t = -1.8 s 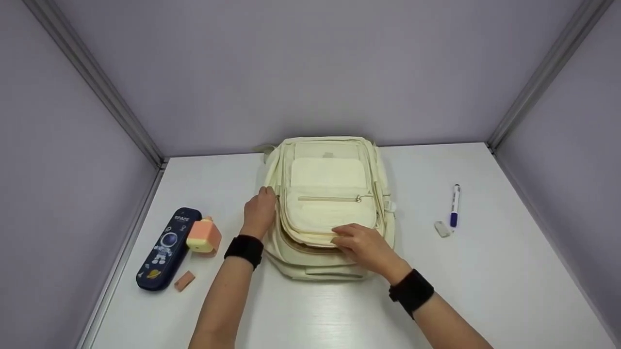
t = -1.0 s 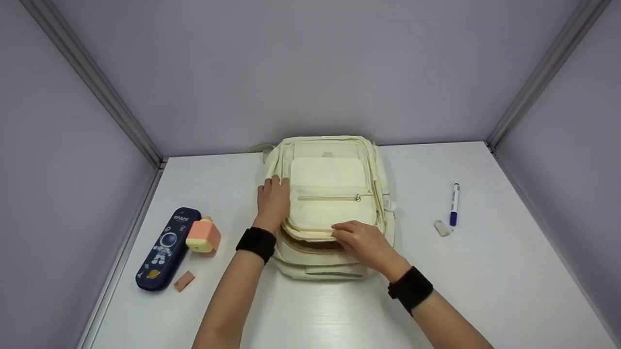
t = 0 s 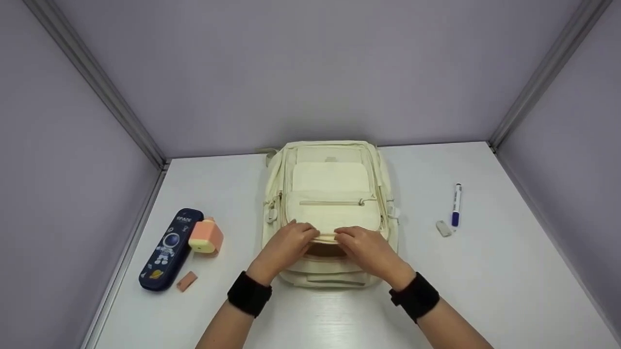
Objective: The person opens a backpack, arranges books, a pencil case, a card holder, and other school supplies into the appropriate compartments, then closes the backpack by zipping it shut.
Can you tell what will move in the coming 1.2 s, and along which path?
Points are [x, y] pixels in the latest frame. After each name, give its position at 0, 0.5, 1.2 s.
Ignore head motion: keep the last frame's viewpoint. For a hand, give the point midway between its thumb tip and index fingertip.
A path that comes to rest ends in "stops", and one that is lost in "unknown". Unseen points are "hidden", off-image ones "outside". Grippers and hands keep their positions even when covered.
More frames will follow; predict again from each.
left hand: [316, 236] [309, 214] [308, 176]
right hand: [337, 241] [358, 222] [370, 187]

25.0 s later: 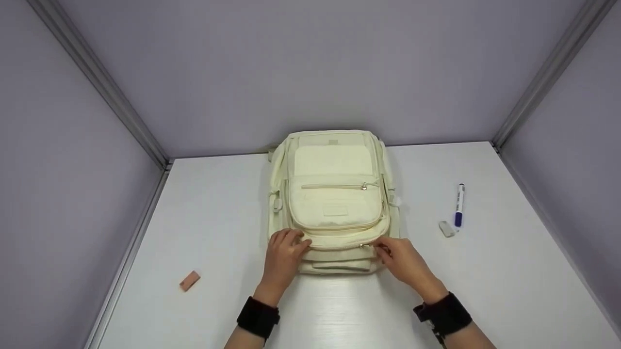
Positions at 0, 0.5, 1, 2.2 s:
left hand: [313, 244] [316, 243] [339, 243] [338, 245]
right hand: [373, 247] [387, 240] [387, 240] [397, 199]

